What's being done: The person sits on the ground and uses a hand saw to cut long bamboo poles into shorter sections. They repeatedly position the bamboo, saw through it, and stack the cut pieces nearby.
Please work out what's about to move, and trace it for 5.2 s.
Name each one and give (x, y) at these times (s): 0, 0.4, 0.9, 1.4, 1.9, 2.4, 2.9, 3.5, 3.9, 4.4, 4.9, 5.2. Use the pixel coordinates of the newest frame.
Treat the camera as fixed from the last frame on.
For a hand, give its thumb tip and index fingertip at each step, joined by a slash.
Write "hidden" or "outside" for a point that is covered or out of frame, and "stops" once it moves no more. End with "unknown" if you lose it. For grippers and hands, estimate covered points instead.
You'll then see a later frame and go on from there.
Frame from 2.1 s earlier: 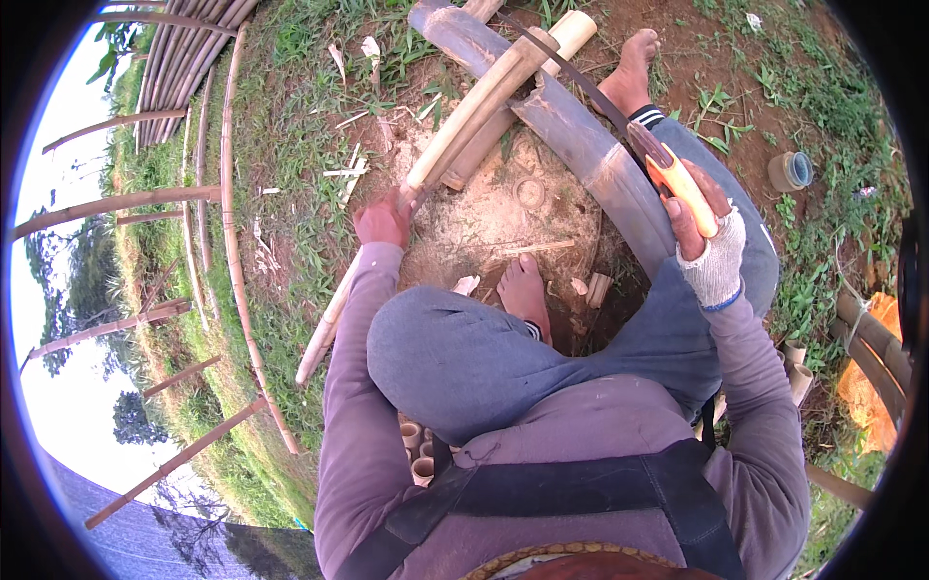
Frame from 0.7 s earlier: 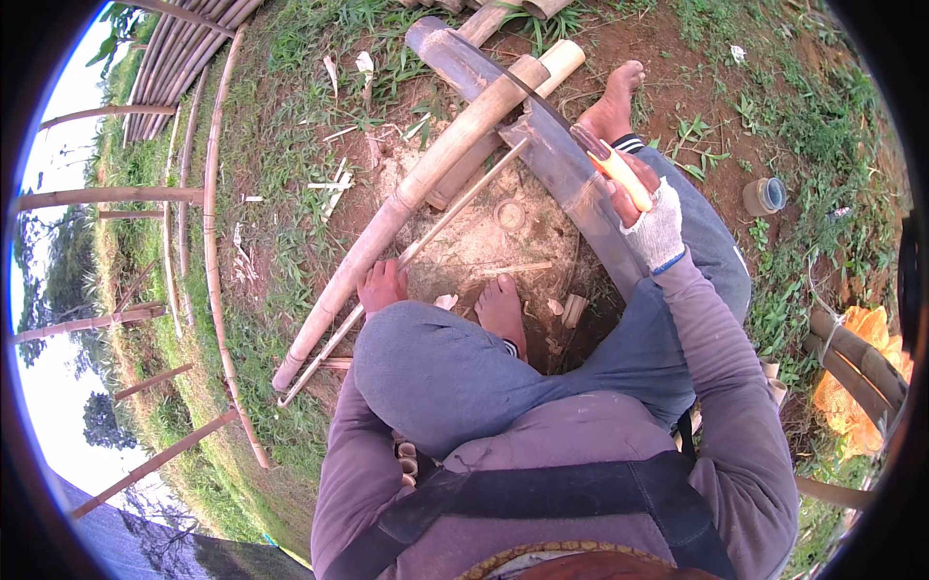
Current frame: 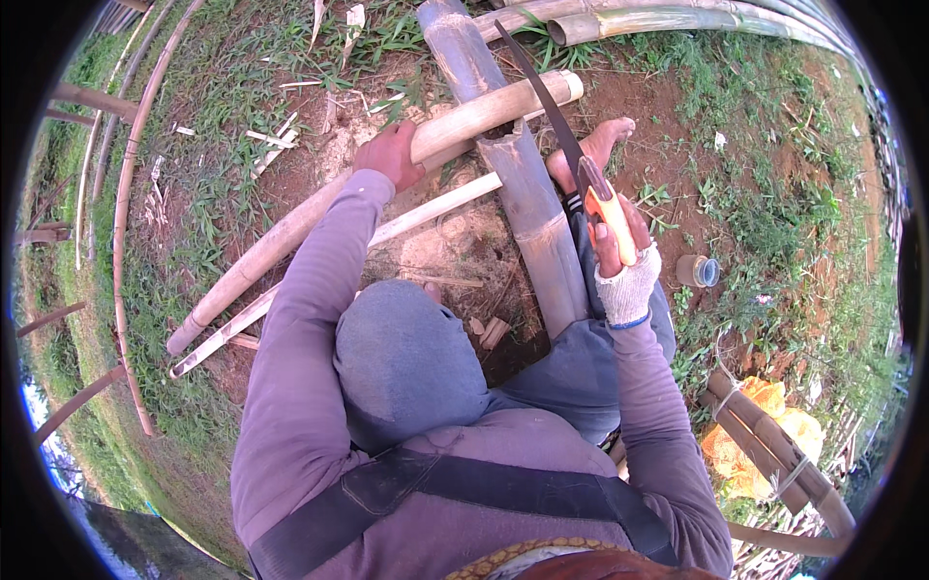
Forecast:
hand saw with orange handle: (584, 167) (591, 177) (580, 145) (569, 128) (569, 125) (565, 115) (574, 127) (610, 225) (595, 180) (589, 161) (566, 115) (600, 196)
left hand: (417, 169)/(407, 135) (417, 167)/(405, 142) (418, 169)/(405, 143) (417, 166)/(406, 141) (420, 170)/(408, 142) (420, 172)/(414, 141) (420, 168)/(421, 134) (450, 156)/(434, 129) (447, 157)/(436, 128) (447, 156)/(437, 125) (459, 155)/(444, 118) (449, 151)/(440, 122)
right hand: (599, 228)/(615, 201) (616, 240)/(630, 210) (601, 211)/(615, 183) (591, 186)/(604, 161) (592, 182)/(605, 158) (592, 173)/(604, 152) (597, 178)/(612, 156) (624, 280)/(635, 253) (613, 244)/(627, 223) (604, 226)/(616, 207) (586, 164)/(603, 145) (619, 253)/(637, 224)

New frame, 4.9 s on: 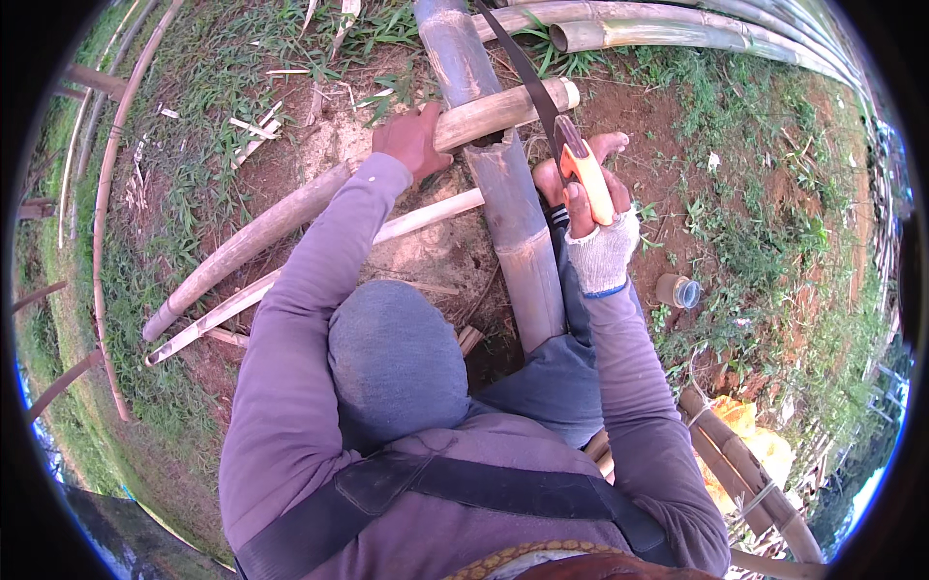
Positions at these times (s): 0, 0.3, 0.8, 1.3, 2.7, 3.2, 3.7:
hand saw with orange handle: (560, 128) (587, 215) (585, 199) (591, 227) (573, 155) (571, 143) (566, 127)
long pale bamboo pole: (319, 191) (316, 195) (311, 193) (300, 200) (316, 188) (320, 183) (306, 189)
right hand: (576, 182)/(595, 163) (601, 277)/(622, 247) (598, 264)/(617, 237) (603, 288)/(619, 258) (591, 217)/(607, 192) (593, 213)/(608, 189) (590, 194)/(599, 173)

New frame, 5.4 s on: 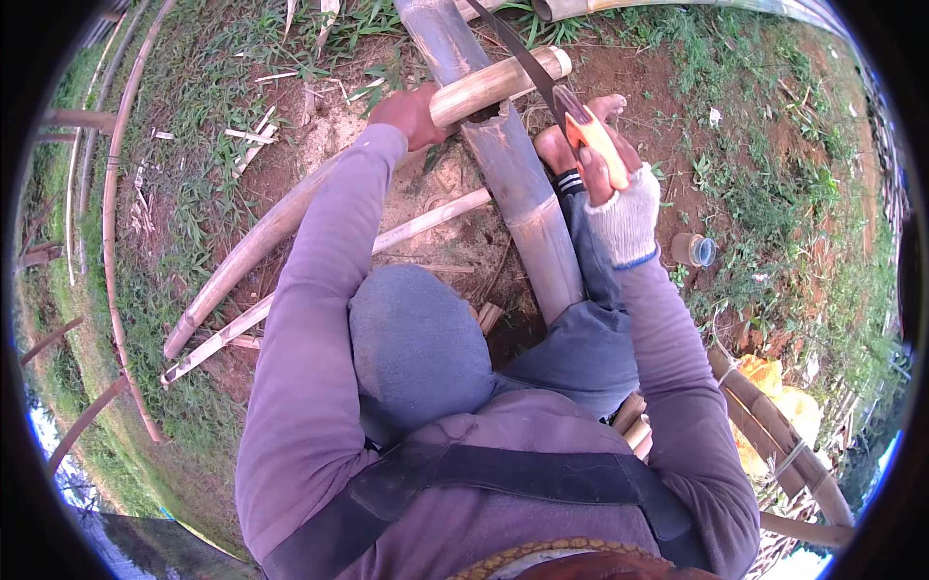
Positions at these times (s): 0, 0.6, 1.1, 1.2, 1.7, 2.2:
hand saw with orange handle: (559, 99) (608, 195) (602, 188) (572, 117) (559, 96) (549, 92)
right hand: (594, 156)/(603, 130) (634, 260)/(643, 222) (620, 253)/(631, 211) (595, 176)/(610, 150) (585, 148)/(594, 128) (574, 129)/(576, 116)

